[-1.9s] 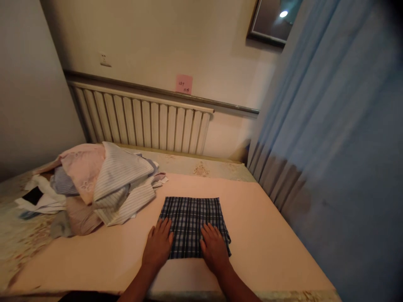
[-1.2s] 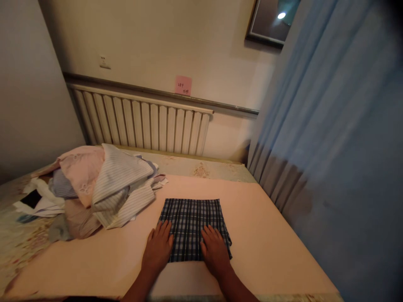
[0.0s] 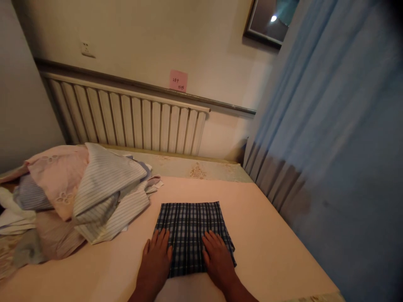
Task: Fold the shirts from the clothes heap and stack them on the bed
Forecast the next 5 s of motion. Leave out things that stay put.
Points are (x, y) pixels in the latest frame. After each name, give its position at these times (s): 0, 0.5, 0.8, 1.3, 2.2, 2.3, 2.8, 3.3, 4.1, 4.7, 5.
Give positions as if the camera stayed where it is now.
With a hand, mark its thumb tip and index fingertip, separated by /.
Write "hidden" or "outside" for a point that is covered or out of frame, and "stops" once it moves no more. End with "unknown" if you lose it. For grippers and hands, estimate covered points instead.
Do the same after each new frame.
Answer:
left hand: (168, 247)/(169, 232) (170, 244)/(172, 231) (190, 251)/(196, 236) (192, 258)/(199, 241) (186, 256)/(191, 239) (182, 251)/(186, 235) (176, 246)/(180, 231) (173, 245)/(178, 230) (171, 242)/(172, 229) stops
right hand: (206, 249)/(202, 237) (207, 250)/(201, 237) (208, 250)/(201, 237) (205, 255)/(199, 239) (205, 254)/(198, 241) (205, 253)/(198, 240) (185, 250)/(182, 237) (194, 249)/(189, 235) (214, 241)/(213, 231) stops

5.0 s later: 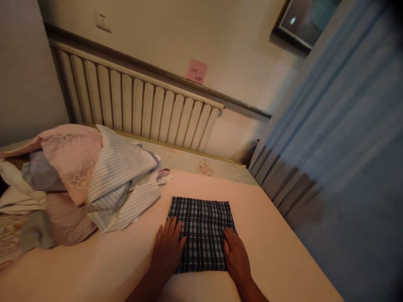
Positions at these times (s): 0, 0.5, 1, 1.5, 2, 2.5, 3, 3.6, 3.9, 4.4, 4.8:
left hand: (181, 236)/(181, 222) (181, 236)/(180, 222) (180, 236)/(180, 222) (180, 236)/(180, 222) (179, 236)/(180, 222) (175, 233)/(177, 221) (169, 230)/(171, 221) stops

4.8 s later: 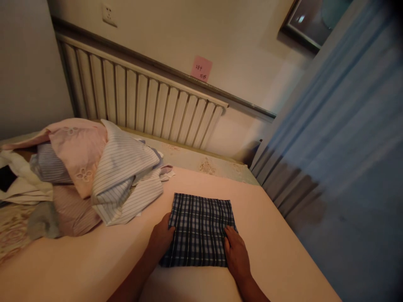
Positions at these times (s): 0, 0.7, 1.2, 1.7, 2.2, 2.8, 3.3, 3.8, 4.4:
right hand: (227, 238)/(225, 228) (227, 238)/(225, 228) (227, 238)/(225, 228) (227, 238)/(224, 228) (227, 238)/(224, 228) (227, 238)/(225, 228) (219, 264)/(214, 246) (243, 251)/(246, 243) (238, 229)/(237, 241)

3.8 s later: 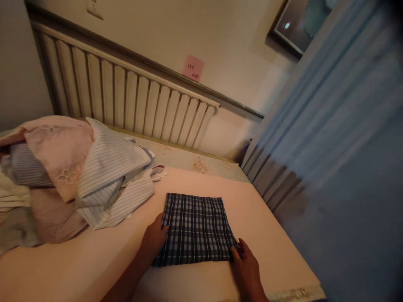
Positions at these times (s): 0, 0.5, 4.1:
folded dark plaid shirt: (195, 227) (195, 228) (248, 202)
right hand: (235, 246)/(237, 238) (229, 226)/(229, 237) (240, 205)/(241, 199)

